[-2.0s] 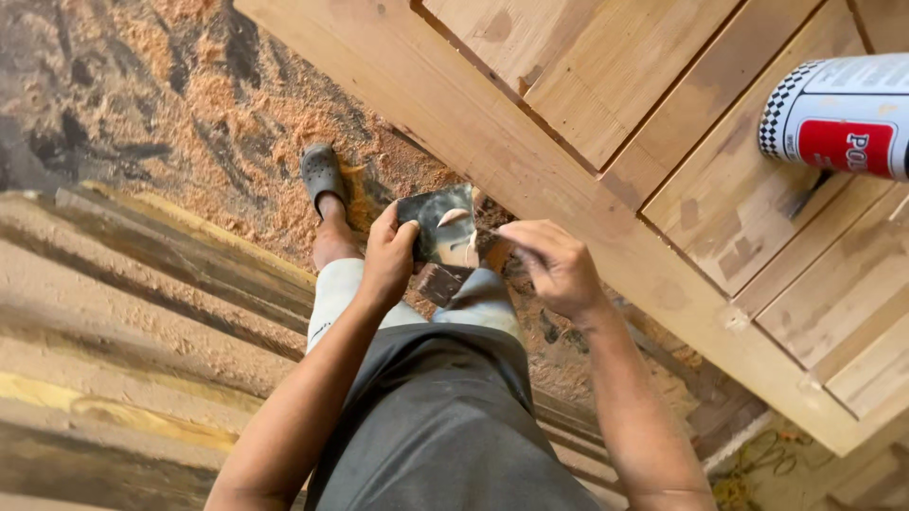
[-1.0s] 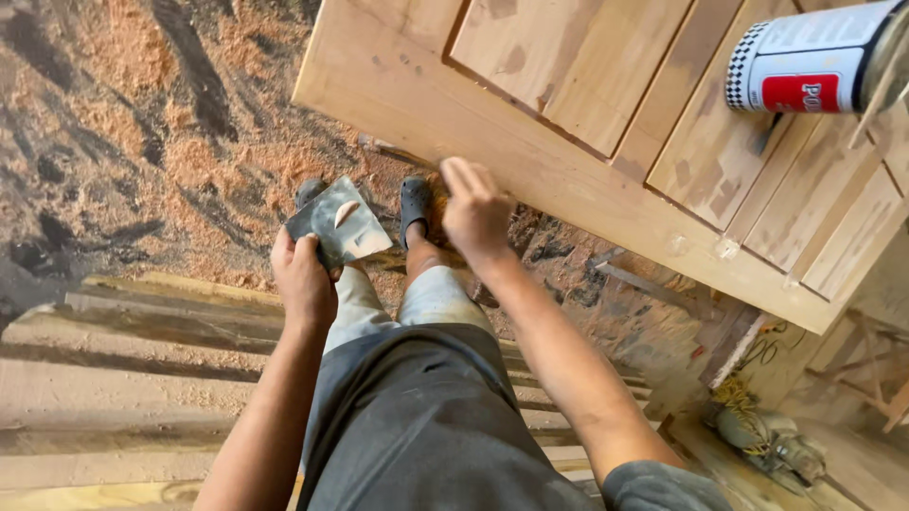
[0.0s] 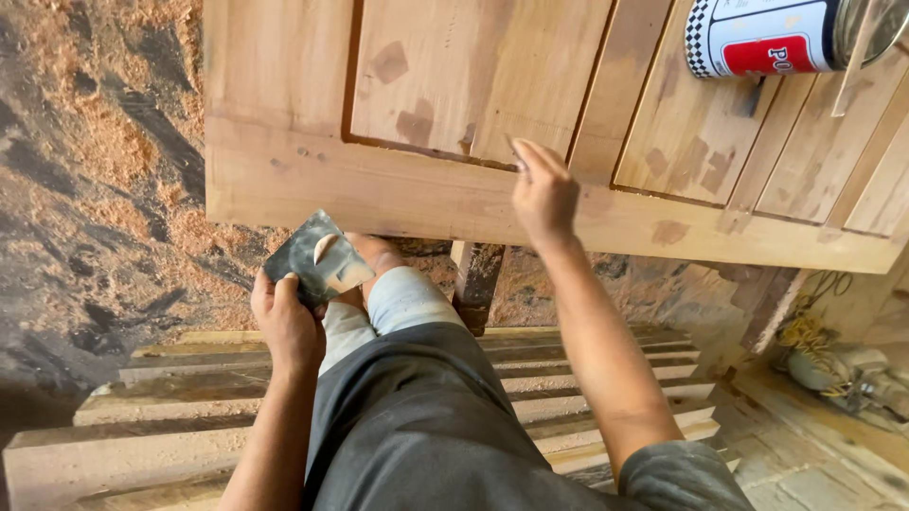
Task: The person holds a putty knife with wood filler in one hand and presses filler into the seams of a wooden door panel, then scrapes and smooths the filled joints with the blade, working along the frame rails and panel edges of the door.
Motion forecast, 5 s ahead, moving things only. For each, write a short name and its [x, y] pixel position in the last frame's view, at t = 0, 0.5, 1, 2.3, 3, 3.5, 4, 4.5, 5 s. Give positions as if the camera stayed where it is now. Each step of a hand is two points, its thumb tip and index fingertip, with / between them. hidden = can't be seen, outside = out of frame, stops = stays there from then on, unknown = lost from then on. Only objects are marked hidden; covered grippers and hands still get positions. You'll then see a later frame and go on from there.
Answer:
wide gray metal putty blade with filler: [320, 260] [344, 244] [292, 250] hidden [305, 137] [114, 247] [132, 216] [110, 222] [102, 210]
small dark putty scraper: [517, 156] [507, 174] [436, 152] [414, 222] [407, 192] [343, 131] [269, 147] [270, 182] [249, 195]
left hand: [294, 272]/[297, 262] [319, 251]/[325, 236] [262, 257]/[261, 221] unknown
right hand: [523, 147]/[513, 132] [520, 169]/[505, 156] [450, 150]/[433, 146] [415, 232]/[410, 213] [405, 208]/[395, 185] [339, 133]/[328, 113] [271, 137]/[257, 120] [275, 159]/[247, 143] [265, 166]/[246, 150]

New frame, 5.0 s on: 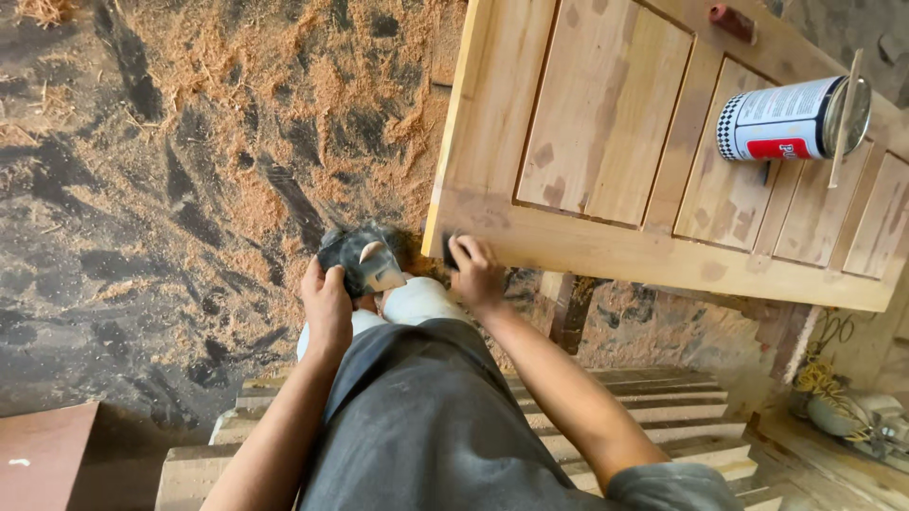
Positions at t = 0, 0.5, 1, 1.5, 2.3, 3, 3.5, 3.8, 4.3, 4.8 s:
wide gray metal putty blade with filler: [362, 261] [390, 231] [440, 144] [420, 79] outside [502, 23] [526, 32] [524, 44] [523, 48] [531, 62]
small dark putty scraper: [452, 251] [473, 224] [536, 183] [500, 164] [502, 86] [555, 161] [562, 189] [575, 191] [592, 221] [564, 232]
left hand: [338, 262]/[342, 257] [368, 232]/[376, 227] [415, 132]/[427, 122] [392, 39]/[410, 44] outside outside/[506, 8] [534, 9]/[533, 27] [532, 24]/[532, 42] [532, 25]/[528, 36] [543, 37]/[543, 50]
right hand: [465, 232]/[454, 221] [473, 223]/[470, 224] [543, 178]/[532, 179] [518, 152]/[511, 159] [509, 97]/[508, 85] [555, 174]/[570, 157] [566, 200]/[583, 188] [585, 195]/[588, 197] [592, 220]/[604, 221] [557, 227]/[567, 237]

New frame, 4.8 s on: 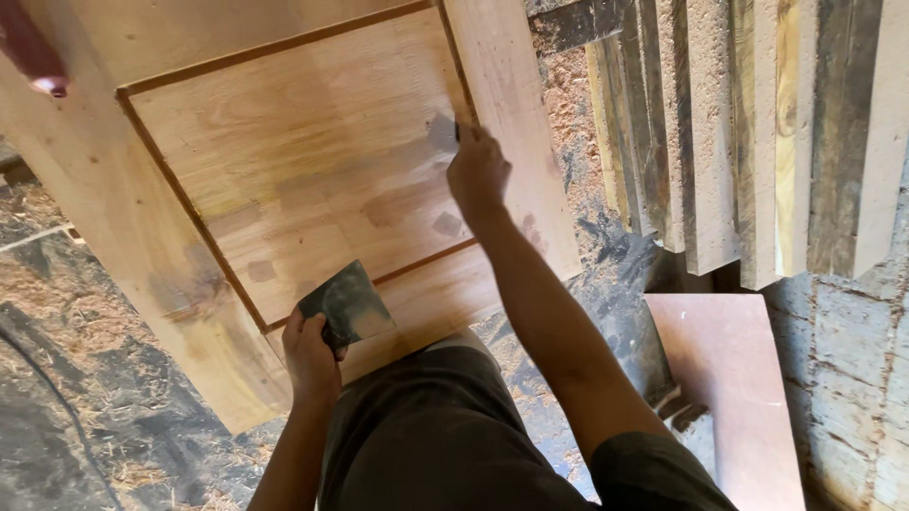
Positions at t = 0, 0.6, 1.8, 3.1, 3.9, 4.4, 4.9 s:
wide gray metal putty blade with filler: [347, 305] [329, 306] [288, 298] [304, 329] [252, 357] [264, 353] [301, 316]
small dark putty scraper: [459, 131] [484, 127] [446, 153] [439, 116] [295, 227] [368, 235] [309, 275]
left hand: [319, 313]/[325, 302] [298, 313]/[306, 300] [255, 305]/[264, 293] [276, 340]/[283, 327] [230, 375]/[235, 359] [239, 367]/[244, 352] [264, 307]/[285, 307]
right hand: [460, 148]/[459, 119] [482, 126]/[491, 125] [448, 159]/[446, 137] [440, 119]/[431, 107] [318, 234]/[290, 222] [387, 231]/[353, 217] [316, 282]/[294, 274]

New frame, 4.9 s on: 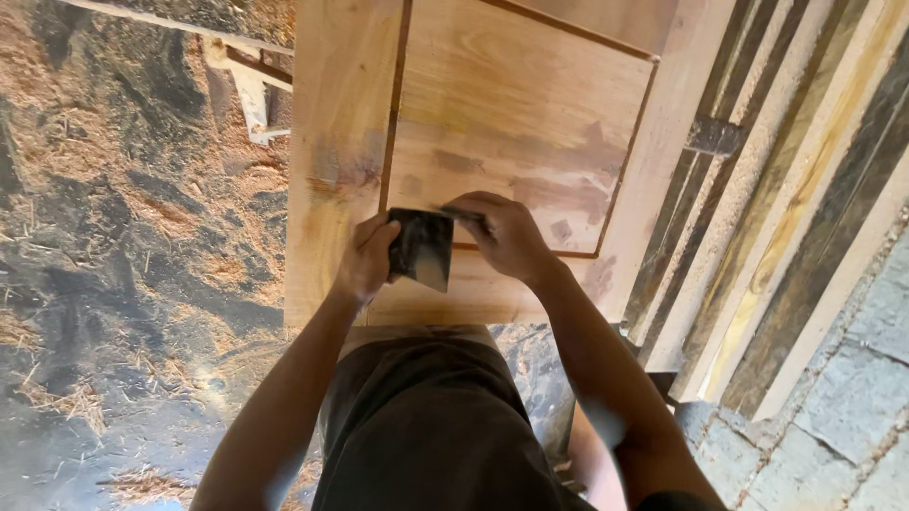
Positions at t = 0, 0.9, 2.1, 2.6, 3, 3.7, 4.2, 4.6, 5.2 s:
wide gray metal putty blade with filler: [420, 247] [317, 215] [454, 180] [460, 181] [414, 179] [443, 175] [449, 122] [445, 147] [488, 137]
small dark putty scraper: [463, 216] [426, 102] [509, 223] [594, 207] [566, 179] [498, 221] [518, 191] outside [600, 23]
left hand: [393, 222]/[408, 231] [281, 220]/[292, 218] [426, 173]/[439, 170] [427, 170]/[442, 171] [375, 174]/[395, 167] [410, 169]/[425, 161] [417, 106]/[439, 109] [415, 137]/[427, 144] [462, 119]/[477, 121]
right hand: [464, 225]/[452, 208] [449, 100]/[425, 72] [519, 227]/[519, 198] [588, 209]/[586, 195] [569, 183]/[569, 167] [492, 227]/[493, 210] [536, 189]/[507, 179] outside [600, 19]/[586, 5]

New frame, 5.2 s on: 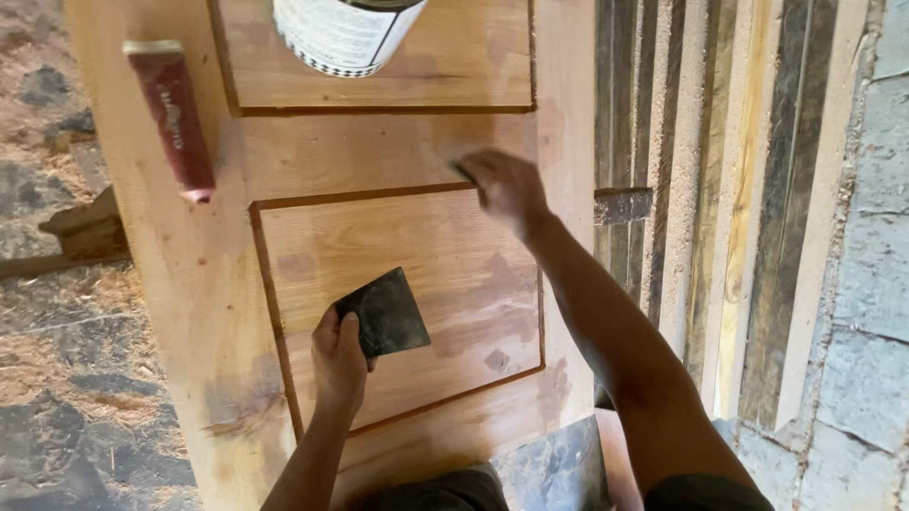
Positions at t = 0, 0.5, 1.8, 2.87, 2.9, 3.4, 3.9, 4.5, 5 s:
wide gray metal putty blade with filler: [384, 314] [405, 298] [363, 274] [300, 324] [304, 326] [311, 327] [330, 311] [212, 411] [195, 474]
small dark putty scraper: [463, 170] [475, 174] [434, 117] [381, 163] [381, 161] [307, 180] [345, 273] [281, 321] [238, 275]
left hand: [351, 308]/[368, 300] [372, 292]/[390, 294] [327, 278]/[342, 276] [263, 339]/[280, 332] [266, 341]/[284, 333] [275, 343]/[294, 332] [299, 327]/[317, 321] [189, 444]/[194, 427] [166, 509]/[180, 494]
right hand: [462, 166]/[443, 161] [501, 175]/[482, 151] [443, 118]/[429, 101] [392, 171]/[372, 159] [390, 170]/[371, 157] [329, 171]/[296, 152] [359, 277]/[346, 259] [291, 317]/[269, 319] [268, 284]/[237, 276]

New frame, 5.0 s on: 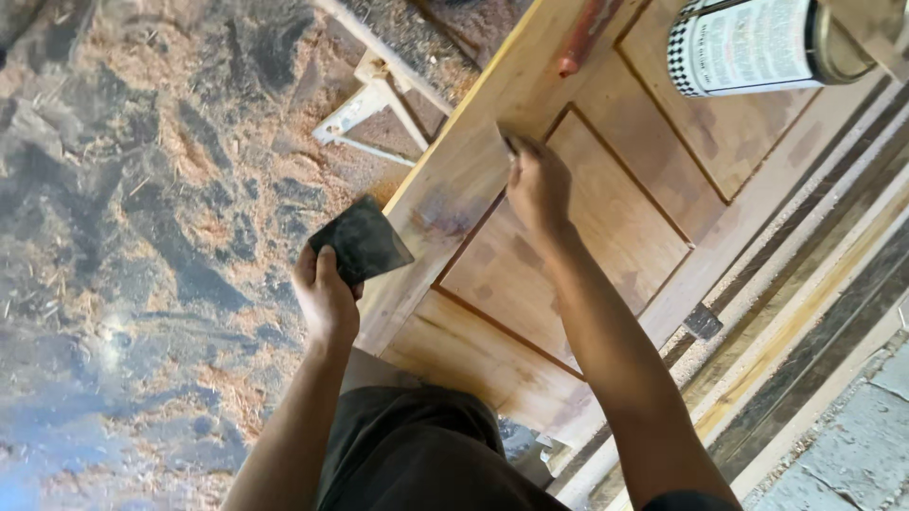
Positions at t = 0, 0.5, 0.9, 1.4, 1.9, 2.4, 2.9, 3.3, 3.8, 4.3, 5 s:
wide gray metal putty blade with filler: [361, 241] [363, 247] [328, 283] [352, 316] [338, 315] [343, 295] [299, 340] [355, 337] [471, 342] [483, 361] [242, 329]
small dark putty scraper: [510, 142] [439, 274] [450, 243] [428, 213] [412, 227] [416, 326] [414, 371] [449, 355] [538, 359] [542, 366] [393, 309]
left hand: [324, 246]/[338, 245] [330, 254]/[345, 254] [299, 300]/[316, 298] [320, 331]/[332, 318] [308, 331]/[319, 321] [314, 309]/[325, 298] [267, 355]/[277, 342] [325, 350]/[339, 341] [448, 336]/[466, 323] [483, 346]/[488, 335] [194, 335]/[212, 326]
right hand: [518, 165]/[509, 142] [445, 270]/[433, 252] [461, 254]/[442, 239] [452, 224]/[431, 208] [431, 237]/[418, 216] [414, 331]/[398, 316] [420, 375]/[401, 360] [449, 367]/[439, 352] [555, 353]/[555, 344] [562, 358]/[554, 350] [389, 316]/[389, 303]

